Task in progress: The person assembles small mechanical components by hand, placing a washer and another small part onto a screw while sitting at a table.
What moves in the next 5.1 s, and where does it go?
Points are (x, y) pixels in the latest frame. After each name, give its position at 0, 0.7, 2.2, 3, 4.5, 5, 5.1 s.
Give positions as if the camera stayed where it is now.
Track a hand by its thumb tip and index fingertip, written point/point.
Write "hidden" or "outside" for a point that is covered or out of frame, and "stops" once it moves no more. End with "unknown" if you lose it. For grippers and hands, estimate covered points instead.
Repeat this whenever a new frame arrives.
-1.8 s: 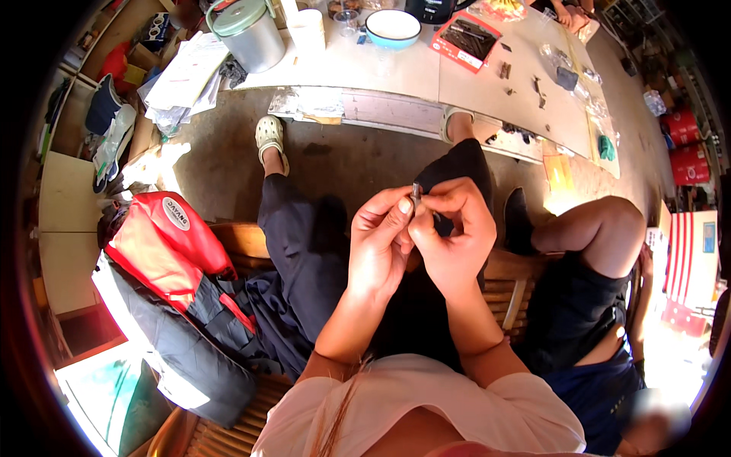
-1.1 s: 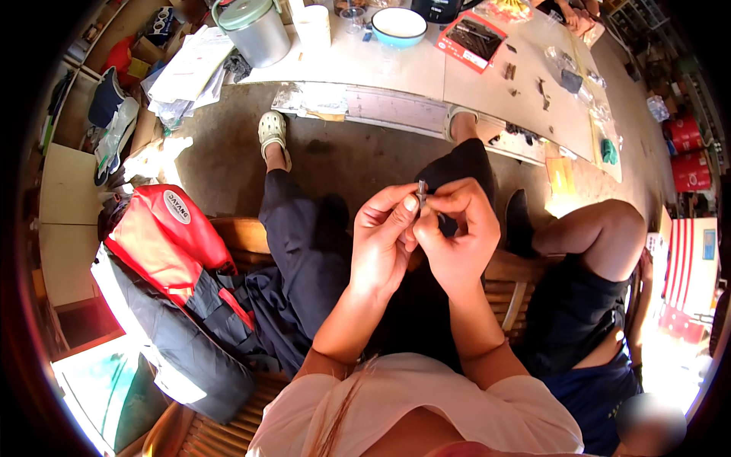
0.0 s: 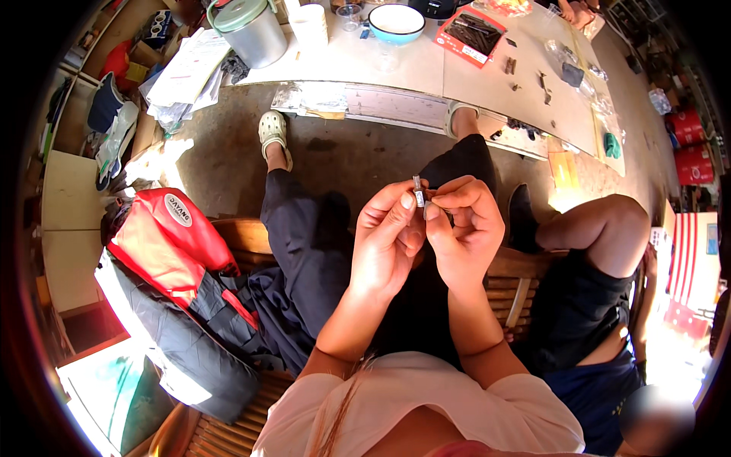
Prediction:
right hand: (430, 210)/(441, 202) (428, 212)/(438, 208) (425, 214)/(438, 211) (423, 211)/(437, 207) (420, 212)/(431, 208) (418, 202)/(432, 200) (417, 206)/(431, 205)

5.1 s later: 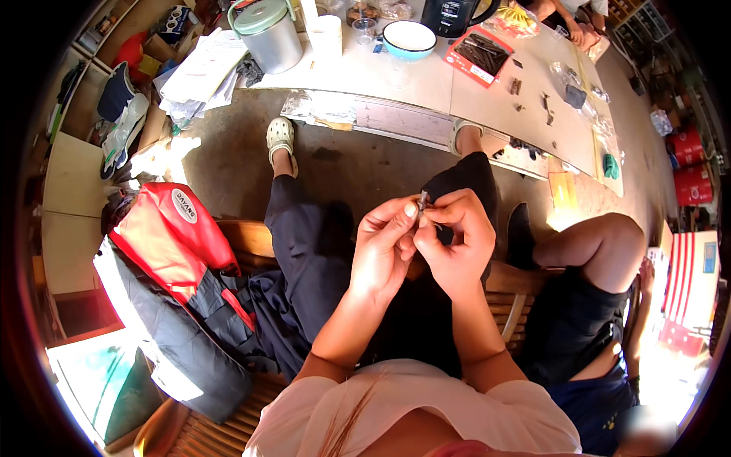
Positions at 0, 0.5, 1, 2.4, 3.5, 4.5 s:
small flat gray piece: hidden hidden hidden (460, 210) (445, 208) (452, 192)
right hand: (422, 214)/(435, 213) (422, 210)/(436, 209) (429, 208)/(439, 208) (466, 212)/(459, 206) (433, 210)/(445, 197) (460, 199)/(460, 201)

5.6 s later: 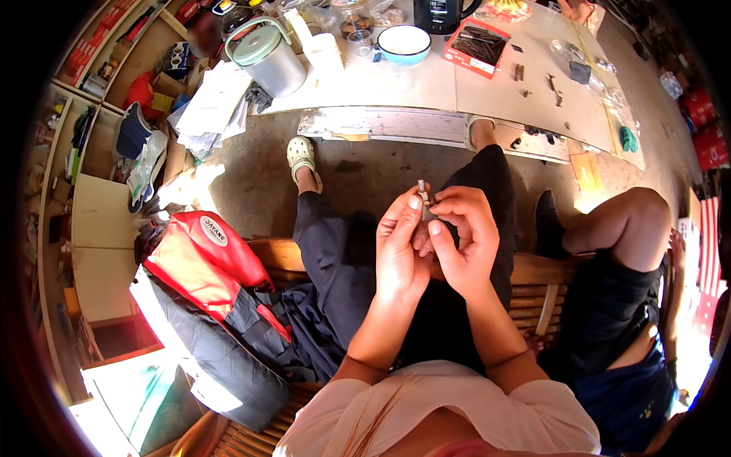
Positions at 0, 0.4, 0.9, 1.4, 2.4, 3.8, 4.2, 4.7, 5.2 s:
small silver metal part with threaded stem: (424, 192) (430, 195) (437, 199) (433, 206) (431, 207) stops
left hand: (409, 199)/(425, 189) (417, 201)/(433, 191) (425, 207)/(432, 196) (418, 209)/(431, 202) (416, 210)/(430, 208) (413, 211)/(427, 203) stops

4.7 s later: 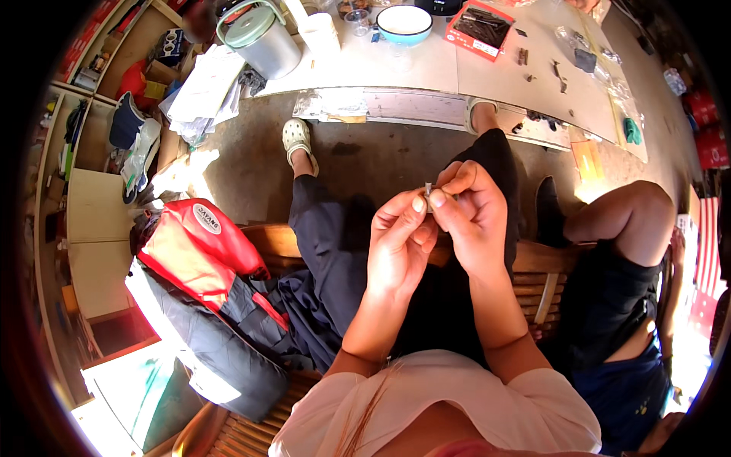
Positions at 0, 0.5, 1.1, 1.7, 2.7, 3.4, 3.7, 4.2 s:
right hand: (435, 199)/(448, 198) (435, 204)/(448, 202) (436, 199)/(449, 199) (434, 199)/(446, 196) (456, 198)/(458, 197) (454, 201)/(457, 202) (441, 204)/(455, 202) (437, 213)/(450, 209)

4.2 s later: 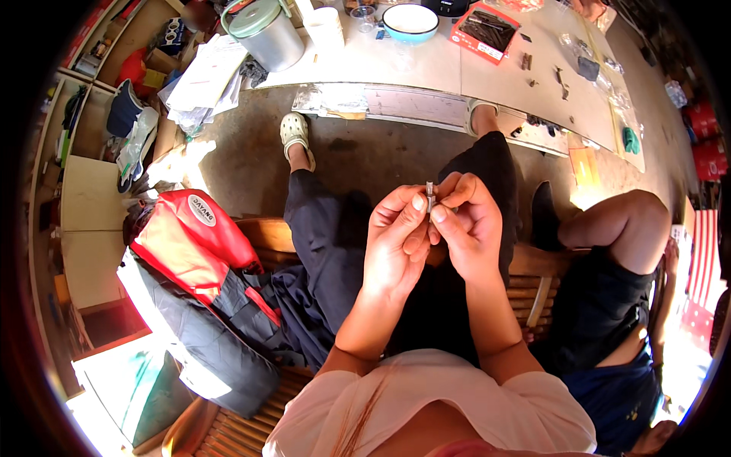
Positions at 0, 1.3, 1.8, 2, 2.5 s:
small silver metal part with threaded stem: (431, 193) (436, 192) (420, 183) (420, 184) (415, 180)
small flat gray piece: hidden hidden (451, 194) (453, 193) (436, 202)
left hand: (415, 198)/(431, 195) (419, 190)/(440, 188) (404, 183)/(422, 175) (405, 184)/(421, 176) (399, 187)/(412, 171)
right hand: (437, 209)/(451, 206) (451, 206)/(458, 203) (461, 199)/(460, 186) (461, 201)/(464, 188) (439, 213)/(446, 211)

